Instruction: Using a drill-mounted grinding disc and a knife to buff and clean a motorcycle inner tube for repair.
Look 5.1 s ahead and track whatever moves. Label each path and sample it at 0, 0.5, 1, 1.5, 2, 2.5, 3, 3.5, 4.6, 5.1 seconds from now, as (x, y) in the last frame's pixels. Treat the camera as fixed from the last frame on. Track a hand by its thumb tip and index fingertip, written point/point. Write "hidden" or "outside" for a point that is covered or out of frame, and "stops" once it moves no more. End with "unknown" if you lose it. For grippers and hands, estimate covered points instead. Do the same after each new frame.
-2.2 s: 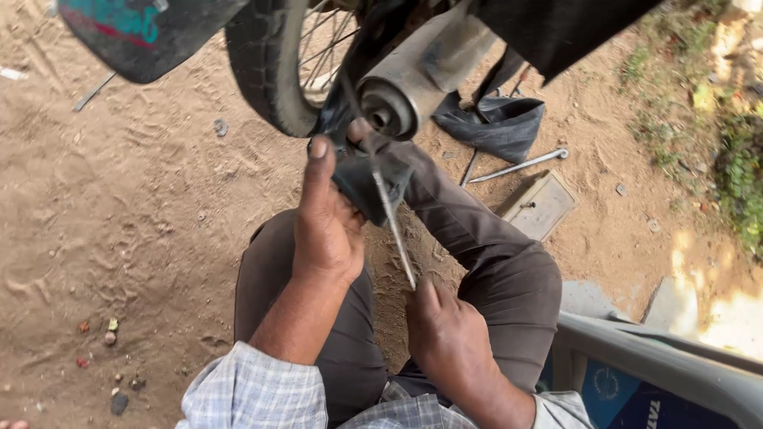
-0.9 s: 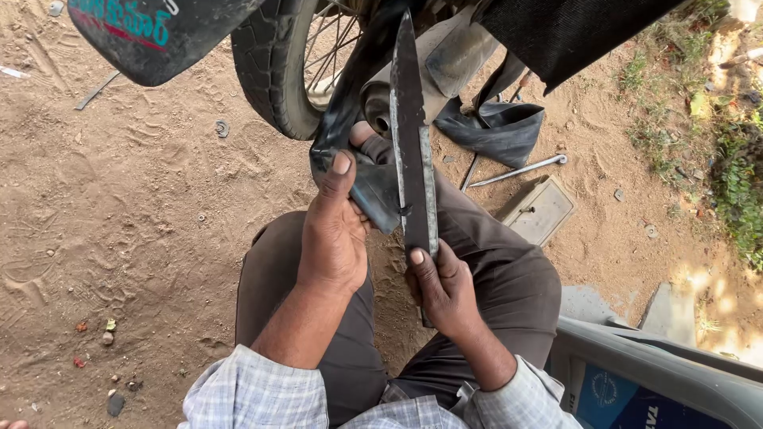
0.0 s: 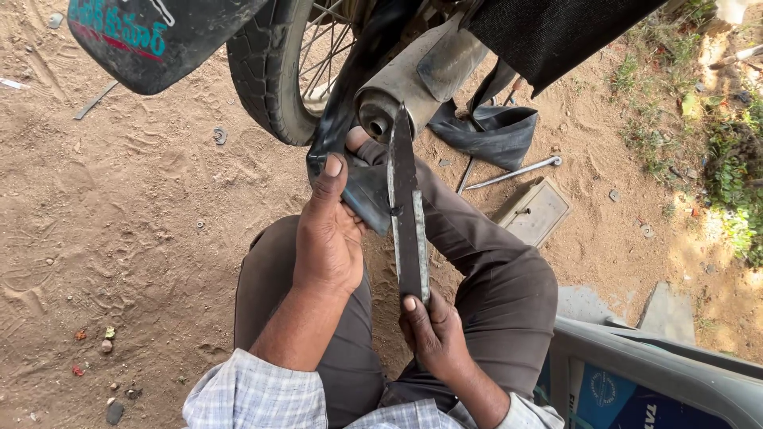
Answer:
long steel knife: (408, 232) (403, 243) (403, 250) (399, 248) (407, 242) (431, 229) (415, 237) (416, 240) (413, 244) (412, 230)
left hand: (326, 169)/(355, 156) (377, 189)/(381, 171) (403, 219)/(379, 173) (391, 195)/(383, 175) (390, 210)/(383, 190) (385, 210)/(388, 185) (378, 206)/(380, 181) (377, 205)/(379, 182) (374, 209)/(376, 181) (373, 210)/(376, 185)
right hand: (408, 297)/(406, 308) (408, 312)/(403, 324) (411, 314)/(404, 329) (408, 310)/(401, 321) (416, 305)/(408, 317) (430, 297)/(416, 300) (421, 299)/(408, 309) (414, 303)/(402, 309) (407, 308)/(399, 319) (406, 291)/(398, 303)

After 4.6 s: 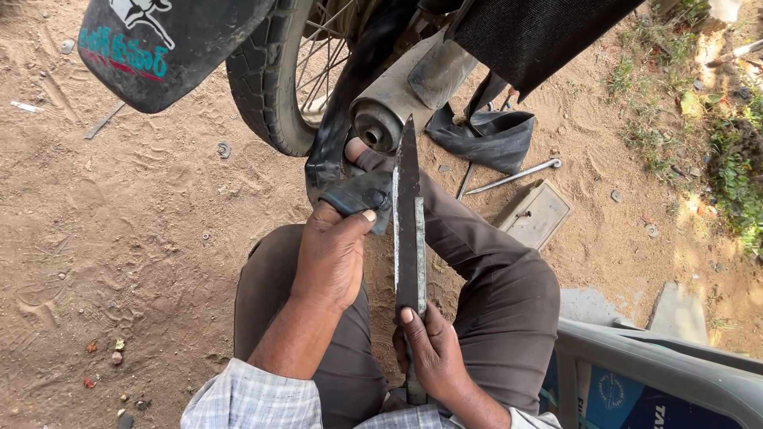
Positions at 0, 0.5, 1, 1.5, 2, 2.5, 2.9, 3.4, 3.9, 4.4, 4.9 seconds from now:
long steel knife: (410, 248) (409, 234) (407, 220) (407, 203) (408, 177) (415, 168) (409, 245) (408, 201) (404, 173) (410, 161) (403, 226)
left hand: (369, 215)/(370, 188) (368, 216)/(371, 191) (367, 216)/(371, 191) (368, 218)/(370, 193) (371, 219)/(375, 194) (376, 221)/(379, 204) (369, 217)/(373, 188) (372, 215)/(376, 188) (373, 216)/(379, 196) (372, 217)/(376, 202) (368, 213)/(369, 191)
right hand: (406, 311)/(399, 323) (404, 294)/(397, 306) (405, 281)/(395, 296) (406, 261)/(395, 277) (409, 233)/(397, 247) (413, 228)/(403, 240) (412, 308)/(405, 319) (410, 259)/(400, 274) (406, 224)/(393, 237) (405, 216)/(394, 232) (405, 288)/(397, 302)

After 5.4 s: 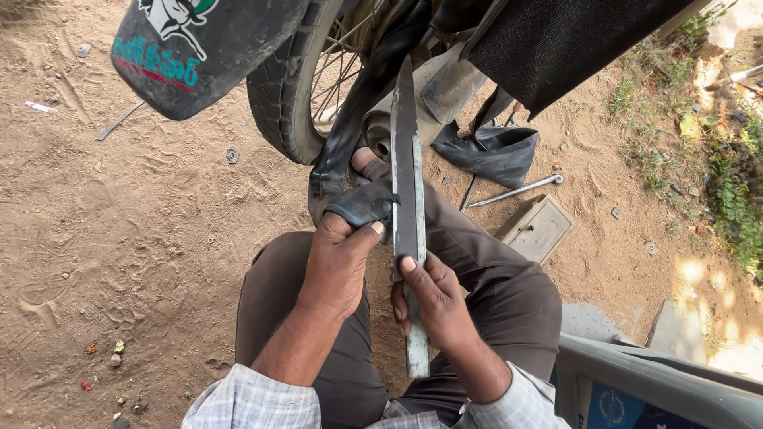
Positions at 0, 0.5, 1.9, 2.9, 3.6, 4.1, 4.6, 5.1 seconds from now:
long steel knife: (409, 205) (413, 188) (410, 218) (411, 189) (403, 169) (409, 180) (396, 194) (428, 182)
left hand: (379, 225)/(385, 206) (383, 228)/(390, 216) (379, 228)/(384, 200) (397, 223)/(394, 202) (391, 219)/(387, 198) (395, 222)/(390, 202) (401, 229)/(393, 211) (382, 214)/(380, 199)
right hand: (410, 260)/(397, 274) (411, 236)/(399, 252) (412, 275)/(400, 290) (409, 250)/(397, 261) (574, 301)/(536, 270) (517, 276)/(500, 261) (409, 259)/(391, 255) (426, 259)/(413, 263)

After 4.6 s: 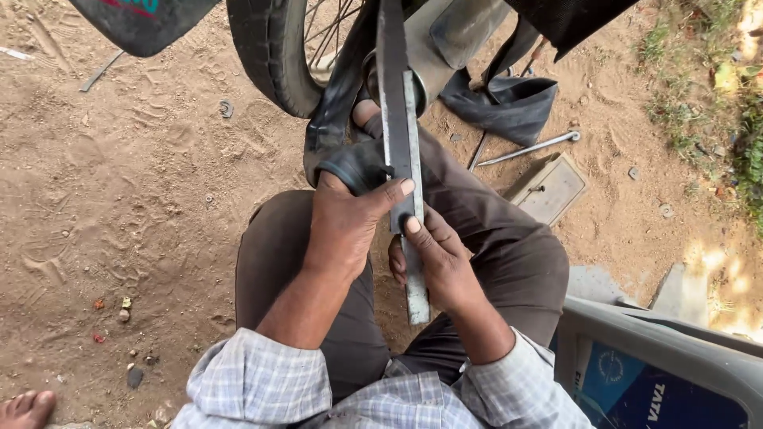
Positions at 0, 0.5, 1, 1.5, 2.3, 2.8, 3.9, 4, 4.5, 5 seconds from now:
long steel knife: (401, 149) (436, 137) (413, 148) (418, 149) (414, 212) (410, 199) (410, 162) (413, 153) (413, 134) (411, 173)
left hand: (406, 187)/(397, 167) (385, 171)/(384, 155) (382, 168)/(383, 156) (360, 159)/(372, 156) (350, 157)/(362, 151) (352, 156)/(364, 153) (359, 159)/(376, 167) (360, 161)/(377, 167) (359, 160)/(372, 166) (354, 160)/(369, 159)
right hand: (413, 221)/(395, 216) (432, 221)/(418, 225) (415, 229)/(402, 212) (412, 228)/(401, 228) (412, 289)/(403, 287) (411, 274)/(405, 281) (410, 232)/(403, 240) (411, 226)/(403, 232) (410, 216)/(403, 220) (410, 252)/(404, 255)

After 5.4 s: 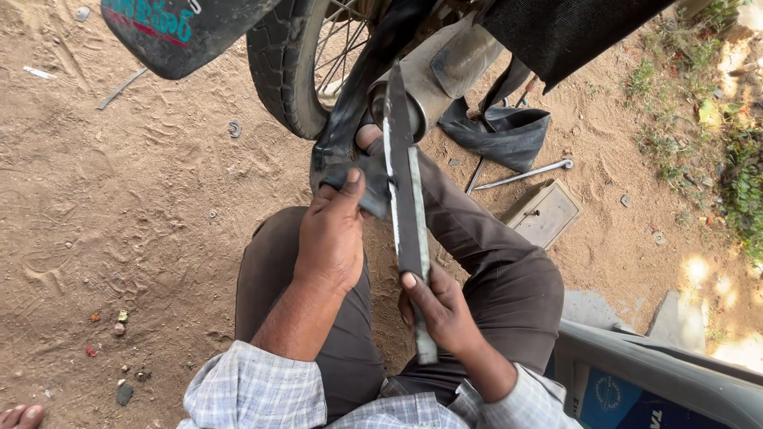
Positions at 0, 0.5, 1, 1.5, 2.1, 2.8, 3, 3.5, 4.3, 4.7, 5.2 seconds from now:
long steel knife: (405, 207) (389, 185) (404, 193) (406, 220) (408, 184) (411, 161) (408, 174) (405, 203) (406, 170) (381, 172) (410, 168)
black rubber inner tube: (339, 164) (334, 137) (345, 127) (340, 134) (338, 139) (341, 141) (341, 143) (341, 143) (338, 145) (349, 142) (347, 142)
left hand: (355, 174)/(368, 177) (340, 152)/(344, 147) (341, 135)/(355, 143) (340, 140)/(363, 131) (348, 148)/(356, 175) (350, 152)/(364, 163) (349, 150)/(366, 162) (343, 148)/(365, 147) (356, 155)/(368, 173) (348, 150)/(362, 164) (352, 149)/(368, 160)
right hand: (408, 277)/(403, 282) (385, 254)/(379, 262) (394, 260)/(387, 268) (409, 285)/(400, 287) (408, 253)/(399, 260) (405, 235)/(398, 241) (403, 246)/(397, 247) (407, 276)/(403, 279) (414, 244)/(406, 246) (402, 252)/(412, 238) (416, 237)/(404, 246)

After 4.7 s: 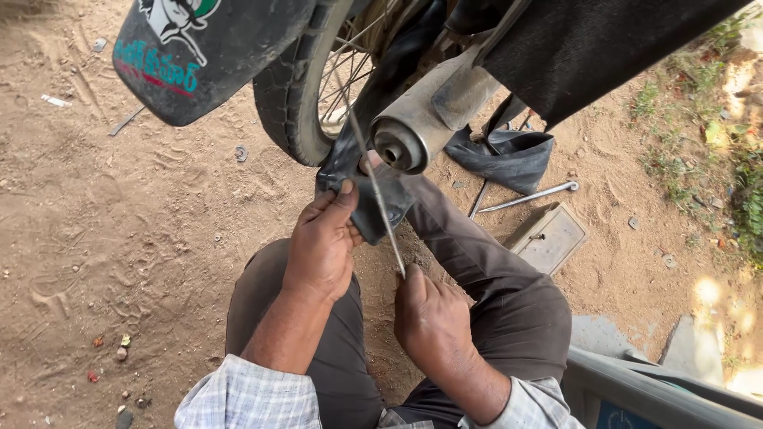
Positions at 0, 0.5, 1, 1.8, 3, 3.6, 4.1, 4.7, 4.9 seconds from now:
long steel knife: (379, 203) (407, 199) (399, 200) (423, 185) (418, 191) (420, 194) (417, 221) (416, 253) (415, 247)
left hand: (345, 184)/(359, 197) (349, 184)/(365, 194) (410, 225)/(389, 198) (381, 205)/(387, 193) stops
right hand: (400, 283)/(410, 270) (414, 269)/(402, 277) (402, 266)/(390, 269) (418, 257)/(406, 257) (411, 261)/(404, 263) (405, 262)/(401, 267) (404, 286)/(400, 289) (408, 319)/(402, 322) (408, 314)/(401, 316)

